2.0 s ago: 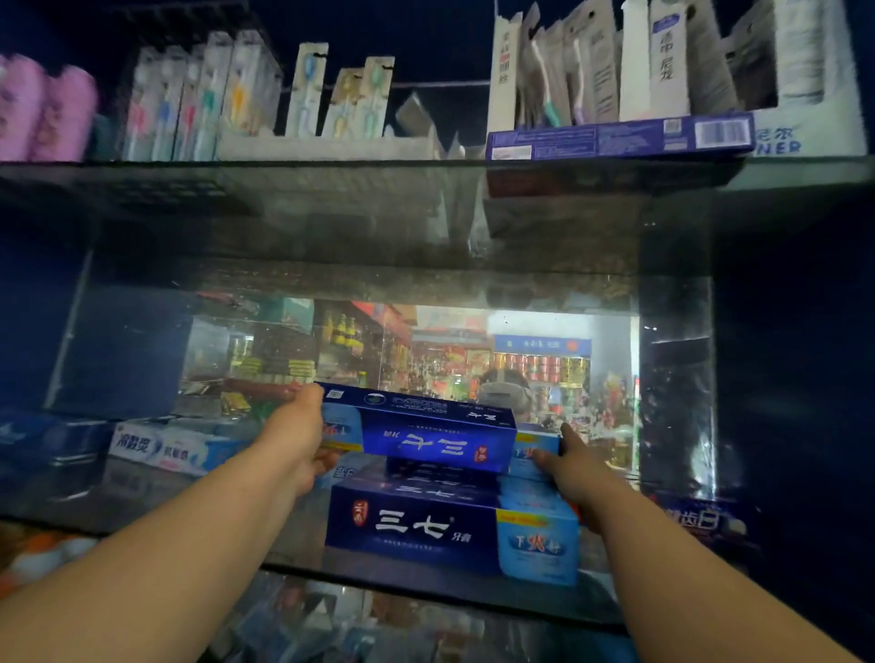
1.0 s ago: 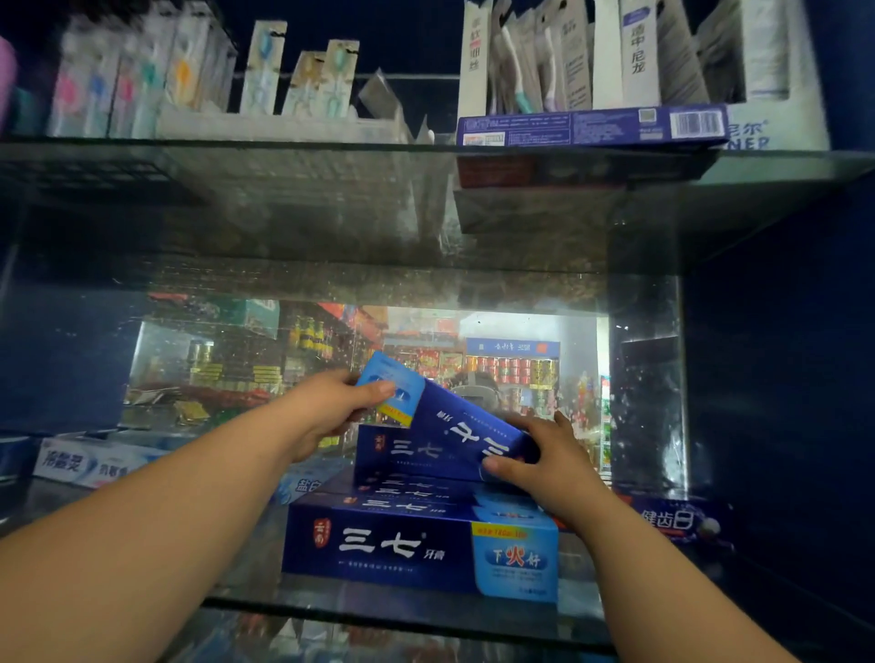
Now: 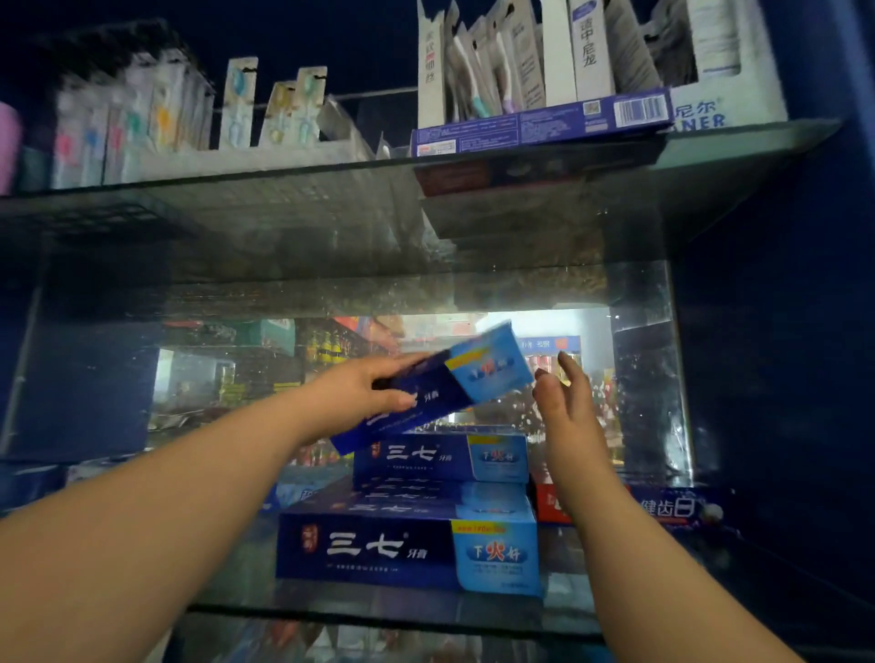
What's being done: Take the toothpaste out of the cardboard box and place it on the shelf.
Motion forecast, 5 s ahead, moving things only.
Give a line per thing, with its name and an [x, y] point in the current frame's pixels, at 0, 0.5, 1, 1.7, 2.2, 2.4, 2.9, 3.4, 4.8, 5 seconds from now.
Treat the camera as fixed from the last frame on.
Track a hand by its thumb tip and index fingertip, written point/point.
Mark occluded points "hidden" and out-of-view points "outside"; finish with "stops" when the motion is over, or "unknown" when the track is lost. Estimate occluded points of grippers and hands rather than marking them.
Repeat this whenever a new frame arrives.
blue Sanqi toothpaste box: [435, 387] [434, 464] [435, 464] [433, 462] [434, 461] [435, 461] [435, 462] [429, 462] [427, 486] [427, 486]
left hand: [415, 403]/[431, 357] [402, 392]/[392, 380] [325, 406]/[364, 431] [354, 424]/[368, 469] [352, 426]/[372, 456] [349, 425]/[366, 465] [346, 424]/[361, 460] [331, 402]/[353, 441] outside unknown
right hand: [539, 375]/[550, 350] [506, 399]/[520, 405] [520, 396]/[479, 453] [506, 410]/[485, 462] [510, 408]/[488, 462] [508, 413]/[484, 469] [508, 413]/[484, 470] [494, 411]/[495, 466] outside unknown

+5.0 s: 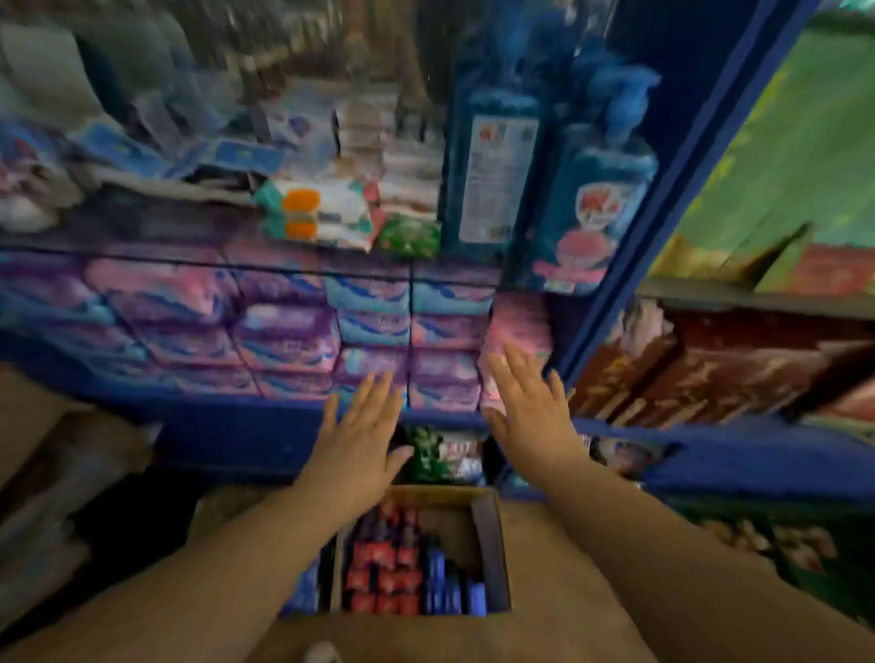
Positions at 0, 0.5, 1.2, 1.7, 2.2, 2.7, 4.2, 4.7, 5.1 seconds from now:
blue Sanqi toothpaste box: [435, 563] [435, 563] [439, 541] [447, 507] [424, 367] outside outside outside outside
blue Sanqi toothpaste box: [474, 595] [474, 595] [474, 576] [495, 513] [521, 378] outside outside outside outside
left hand: [414, 445]/[399, 387] [429, 580]/[411, 543] [446, 553]/[428, 545] [442, 494]/[430, 483] [407, 304]/[379, 283] unknown
right hand: [483, 412]/[492, 356] [467, 570]/[484, 533] [472, 584]/[485, 569] [500, 523]/[511, 508] [543, 357]/[551, 333] outside outside outside outside

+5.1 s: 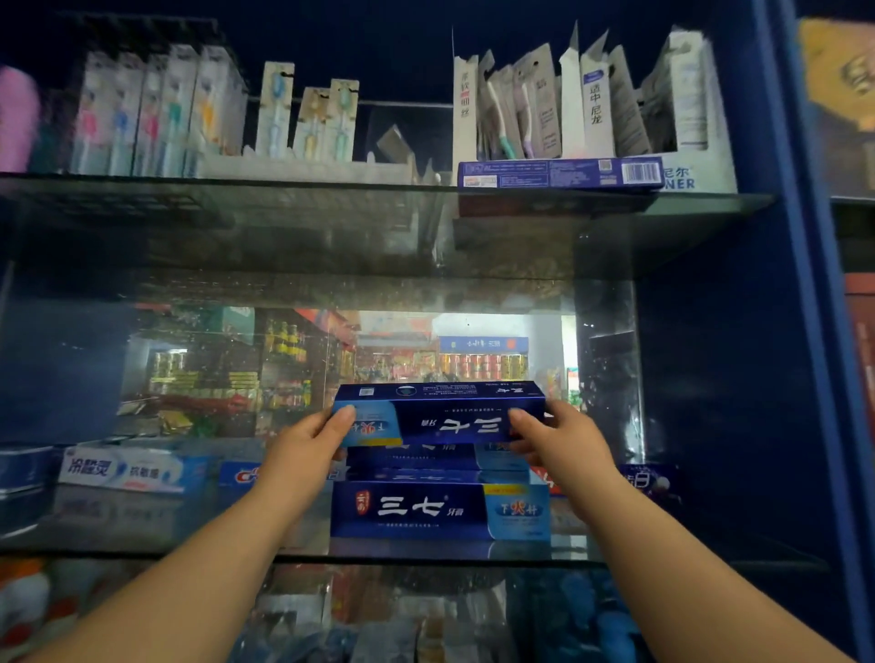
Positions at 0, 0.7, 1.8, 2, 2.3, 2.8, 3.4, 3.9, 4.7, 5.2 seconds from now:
blue Sanqi toothpaste box: [437, 414] [484, 351] [446, 453] [443, 454] [445, 453] [442, 453] stops
left hand: [348, 407]/[354, 415] [407, 421]/[402, 415] [417, 486]/[353, 404] [415, 490]/[353, 405] [415, 489]/[350, 402] [417, 486]/[347, 404] outside unknown
right hand: [513, 408]/[517, 409] [473, 347]/[482, 322] [472, 469]/[537, 414] [462, 499]/[531, 409] [461, 502]/[513, 406] [458, 488]/[515, 405] outside/[547, 624] outside unknown

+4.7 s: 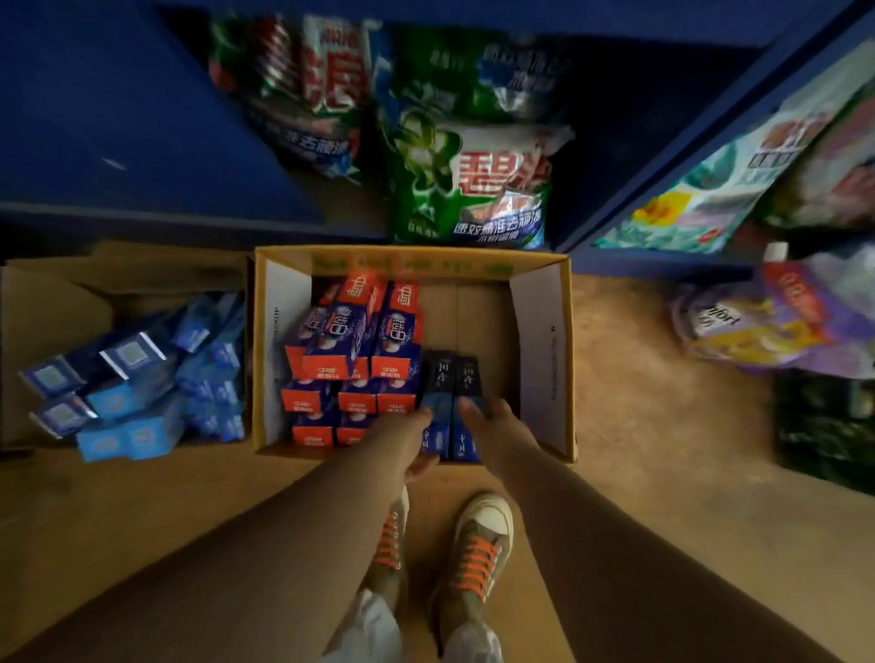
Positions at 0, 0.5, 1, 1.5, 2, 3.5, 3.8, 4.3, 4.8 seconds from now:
blue Sanqi toothpaste box: [436, 406] [466, 403] [467, 360] hidden hidden hidden hidden hidden hidden
blue Sanqi toothpaste box: [468, 406] [495, 407] [520, 392] hidden hidden hidden hidden hidden hidden
left hand: [432, 409]/[430, 425] [472, 387]/[462, 403] [488, 424]/[490, 415] unknown
right hand: [466, 398]/[481, 402] [479, 389]/[492, 406] [528, 481]/[510, 432] unknown

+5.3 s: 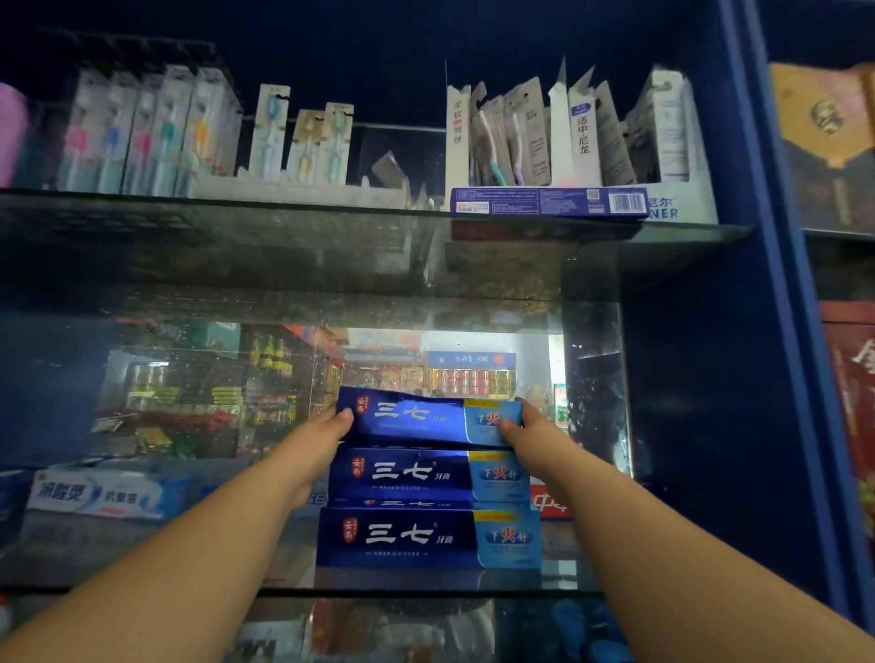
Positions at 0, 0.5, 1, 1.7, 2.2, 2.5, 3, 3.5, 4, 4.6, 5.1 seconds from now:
left hand: [355, 407]/[361, 405] [333, 412]/[369, 433] [343, 424]/[371, 447] [326, 418]/[379, 450] [333, 425]/[383, 461] [341, 428]/[384, 460] [332, 414]/[338, 409] [472, 577]/[426, 501] outside unknown
right hand: [499, 416]/[502, 408] [511, 423]/[494, 435] [502, 420]/[490, 435] [531, 427]/[490, 458] [523, 437]/[486, 467] [519, 438]/[488, 466] [529, 441]/[537, 437] [587, 583]/[598, 531] outside unknown

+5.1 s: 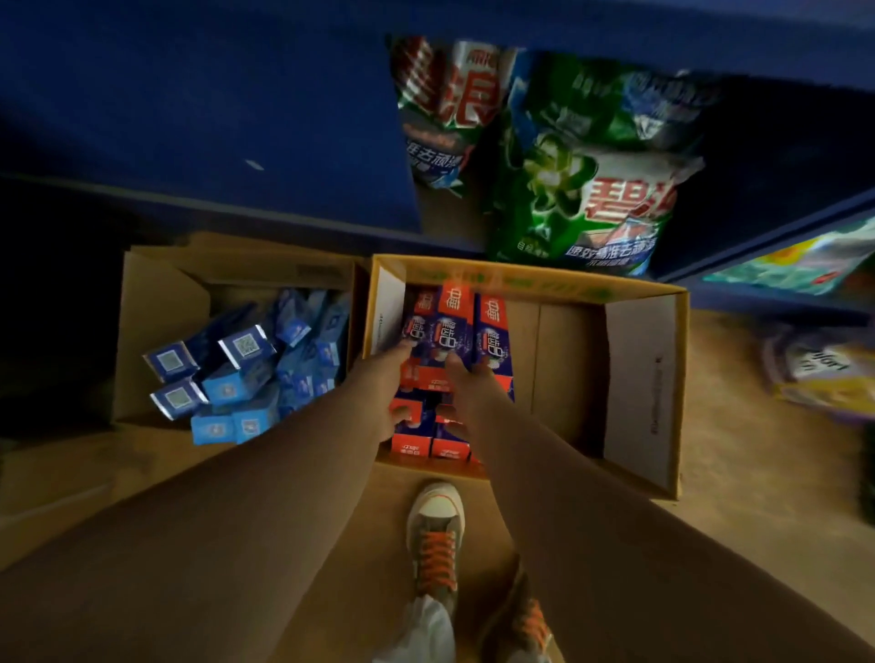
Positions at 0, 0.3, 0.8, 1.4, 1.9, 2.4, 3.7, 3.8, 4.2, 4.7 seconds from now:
red and blue Zhonghua toothpaste box: [447, 336] [458, 333] [462, 349] hidden hidden hidden hidden hidden hidden hidden
left hand: [419, 339]/[409, 363] [433, 320]/[430, 344] [437, 335]/[429, 347] unknown

